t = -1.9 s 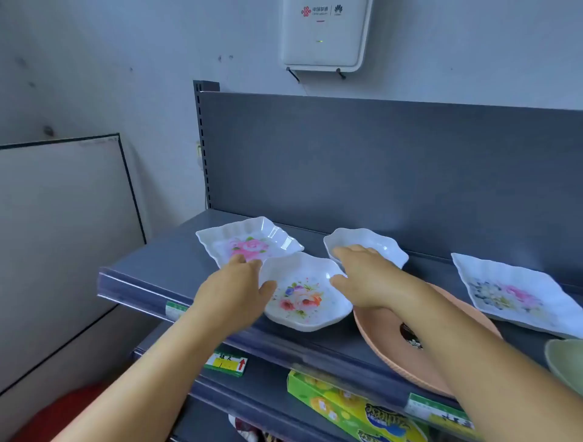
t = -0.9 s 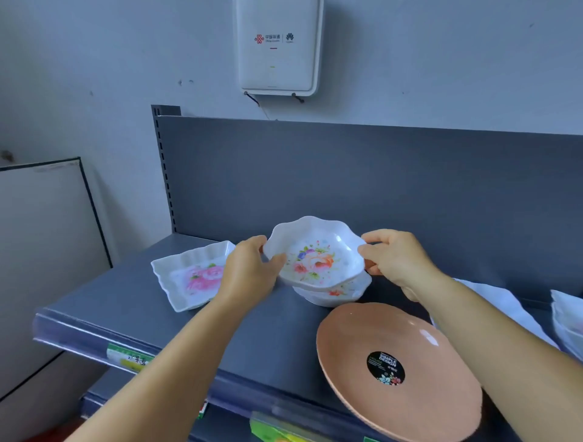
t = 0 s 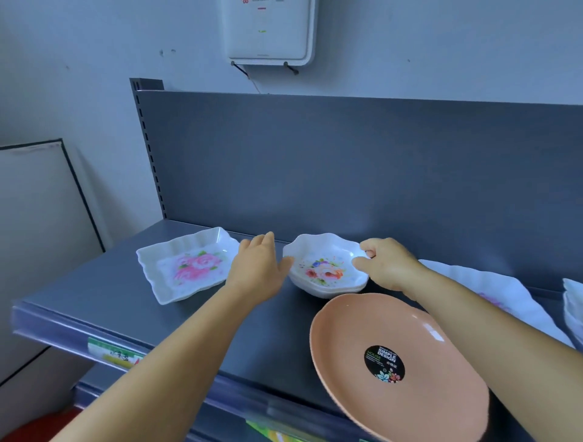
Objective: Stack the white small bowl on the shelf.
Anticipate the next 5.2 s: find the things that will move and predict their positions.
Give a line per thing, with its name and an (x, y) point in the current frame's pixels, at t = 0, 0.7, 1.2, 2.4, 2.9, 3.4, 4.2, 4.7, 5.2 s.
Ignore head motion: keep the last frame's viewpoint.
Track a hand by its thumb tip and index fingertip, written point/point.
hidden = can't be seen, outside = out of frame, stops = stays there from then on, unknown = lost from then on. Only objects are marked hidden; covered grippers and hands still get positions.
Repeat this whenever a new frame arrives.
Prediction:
white square plate with pink roses: (189, 265) (181, 265) (184, 243) outside outside outside outside stops
white square plate with mixed flowers: (575, 299) (575, 299) (575, 299) (575, 299) (575, 299) (575, 299) outside (534, 284) (484, 295)
left hand: (289, 251)/(267, 228) (172, 283)/(152, 282) (164, 262)/(170, 250) (438, 294)/(447, 296) (427, 301)/(426, 304) (482, 321)/(461, 306) outside (541, 305)/(537, 309) (476, 315)/(466, 314)
right hand: (356, 261)/(359, 266) (251, 270)/(251, 273) (267, 259)/(268, 259) outside outside/(574, 325) outside outside outside outside

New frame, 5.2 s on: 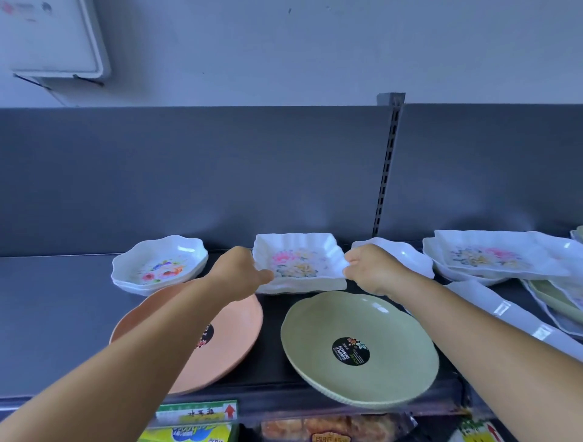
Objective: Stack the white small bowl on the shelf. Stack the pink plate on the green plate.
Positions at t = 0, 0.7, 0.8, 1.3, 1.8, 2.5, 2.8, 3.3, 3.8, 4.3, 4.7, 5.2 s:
pink round plate: (200, 334) (200, 334) (200, 334) (193, 331) (194, 316) (348, 327) (356, 340) (359, 339) (354, 335) (352, 335) (352, 334) (319, 333)
green round plate: (357, 349) (357, 349) (357, 349) (357, 349) (357, 349) (357, 349) (357, 349) (357, 349) (364, 385) (368, 393) (372, 396) (333, 407)
white square plate with pink roses: (515, 317) (515, 317) (515, 317) (515, 317) (515, 317) (515, 317) (515, 317) (515, 317) (515, 317) (481, 329) (474, 327) (461, 291)
left hand: (267, 274)/(246, 275) (235, 285)/(221, 289) (212, 295)/(203, 276) (105, 348)/(110, 344) (103, 332)/(82, 368) (277, 328)/(259, 362) (289, 337)/(279, 366) (300, 338)/(296, 359) (298, 333)/(291, 344) (301, 330)/(285, 342) (293, 334)/(292, 356) (258, 331)/(259, 355)
right hand: (355, 272)/(363, 265) (305, 278)/(305, 252) (283, 287)/(283, 258) (243, 348)/(254, 325) (254, 324)/(264, 308) (421, 334)/(424, 312) (429, 343)/(432, 338) (437, 347)/(443, 335) (477, 377)/(492, 403) (575, 358)/outside (562, 347)/(553, 353) (567, 334)/(554, 326)

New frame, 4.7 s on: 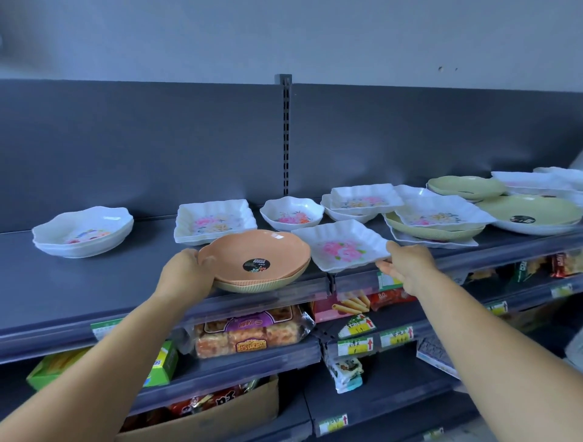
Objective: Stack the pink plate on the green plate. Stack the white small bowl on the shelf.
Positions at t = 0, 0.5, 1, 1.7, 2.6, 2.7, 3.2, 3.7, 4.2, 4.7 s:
pink round plate: (255, 258) (227, 258) (144, 270) (121, 266) stops
green round plate: (260, 286) (228, 289) (140, 305) (90, 279) stops
white square plate with pink roses: (343, 245) (328, 217) (233, 218) (211, 216) (221, 216) stops
white scalloped bowl with pink and orange flowers: (291, 212) (291, 212) (291, 212) (291, 212) (291, 212) (291, 212) (291, 212) (293, 209) (292, 200) (244, 189)
left hand: (206, 260)/(207, 276) (176, 259)/(178, 276) (78, 269)/(95, 268) (180, 288)/(185, 277) (190, 255)/(189, 248) (210, 249)/(210, 240) (275, 230)/(278, 222) (275, 229)/(279, 223) (277, 211)/(274, 203) (217, 196)/(211, 203)
right hand: (386, 245)/(386, 252) (379, 231)/(375, 229) (269, 220)/(270, 215) (238, 224)/(231, 216) (240, 239)/(246, 223) (255, 237)/(260, 223) (318, 228)/(321, 226) (313, 220)/(305, 227) (314, 216)/(304, 219) (274, 200)/(267, 208)

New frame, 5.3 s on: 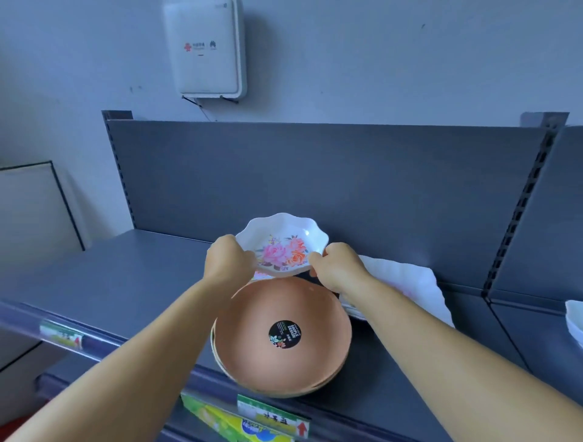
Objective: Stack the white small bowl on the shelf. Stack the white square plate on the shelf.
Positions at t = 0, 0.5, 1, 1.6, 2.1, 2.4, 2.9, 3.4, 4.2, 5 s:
white scalloped floral bowl: (257, 266) (257, 266) (257, 266) (257, 266) (255, 279) (261, 257) (409, 290) (556, 397) (564, 425) (564, 425)
white scalloped floral bowl: hidden hidden hidden hidden hidden (264, 263) (408, 296) (553, 406) (567, 436) (567, 436)
white scalloped bowl with pink and orange flowers: (282, 244) (257, 254) (255, 255) (257, 255) (258, 256) (263, 229) (415, 251) (566, 354) outside outside
left hand: (239, 260)/(240, 261) (216, 265)/(215, 263) (237, 274)/(227, 270) (224, 261)/(222, 265) (227, 271)/(235, 271) (229, 248)/(243, 248) (368, 249)/(374, 260) (495, 338)/(493, 355) outside/(581, 353) outside
right hand: (313, 255)/(315, 267) (288, 260)/(299, 270) (314, 282)/(326, 292) (302, 271)/(305, 265) (320, 286)/(319, 297) (316, 249)/(325, 261) (465, 265)/(452, 280) outside outside outside

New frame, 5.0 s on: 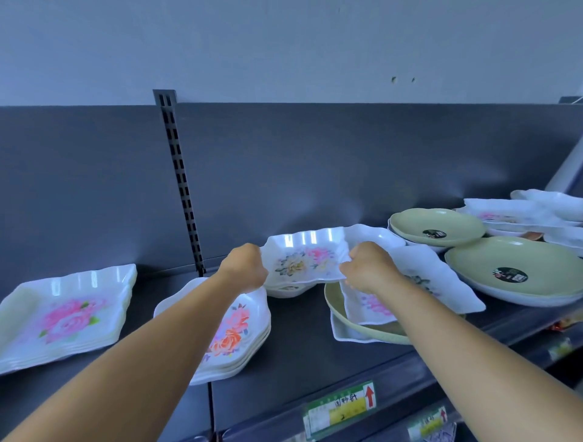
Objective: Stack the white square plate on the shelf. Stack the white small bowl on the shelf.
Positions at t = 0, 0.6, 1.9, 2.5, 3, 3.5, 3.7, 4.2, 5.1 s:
white square plate with mixed flowers: (305, 259) (377, 254) (304, 250) (89, 270) (60, 306) stops
white square plate with mixed flowers: (419, 287) (419, 287) (315, 291) (62, 312) (16, 350) hidden hidden hidden hidden
white scalloped floral bowl: (290, 289) (290, 289) (290, 289) (290, 289) (290, 289) (290, 289) (290, 289) (290, 289) (288, 258)
left hand: (254, 269)/(256, 264) (327, 262)/(319, 270) (242, 271)/(262, 267) outside outside (36, 305)/(35, 305) (111, 288)/(117, 274) (243, 260)/(237, 266) (231, 254)/(239, 254)
right hand: (352, 267)/(359, 266) (454, 265)/(451, 263) (370, 273)/(353, 258) (157, 281)/(147, 290) (135, 310)/(117, 302) (103, 305)/(116, 306) (159, 285)/(171, 282) (310, 266)/(310, 258) (340, 248)/(340, 241)

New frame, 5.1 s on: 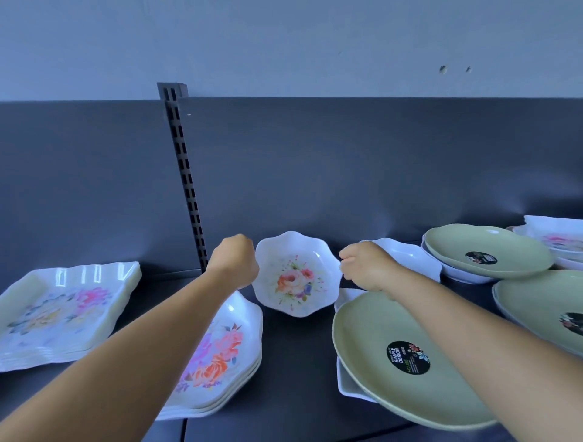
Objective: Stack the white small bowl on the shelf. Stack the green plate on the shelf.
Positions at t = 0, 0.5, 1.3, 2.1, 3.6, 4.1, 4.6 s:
white scalloped floral bowl: (296, 274) (307, 259) (277, 259) (188, 350) hidden hidden hidden
white scalloped floral bowl: (408, 258) (392, 266) (372, 238) (251, 279) (240, 292) (235, 294) (235, 294)
green round plate: (414, 357) (414, 357) (414, 357) (414, 357) (414, 357) (414, 357) (423, 346)
left hand: (234, 264)/(241, 265) (241, 248)/(249, 245) (198, 258)/(204, 262) (102, 340)/(94, 353) (198, 307)/(186, 318) (320, 355)/(312, 357) (349, 331)/(340, 339)
right hand: (357, 268)/(356, 262) (437, 274)/(446, 288) (424, 252)/(417, 266) (299, 291)/(293, 313) (284, 313)/(283, 326) (437, 357)/(426, 321) (510, 360)/(507, 362)

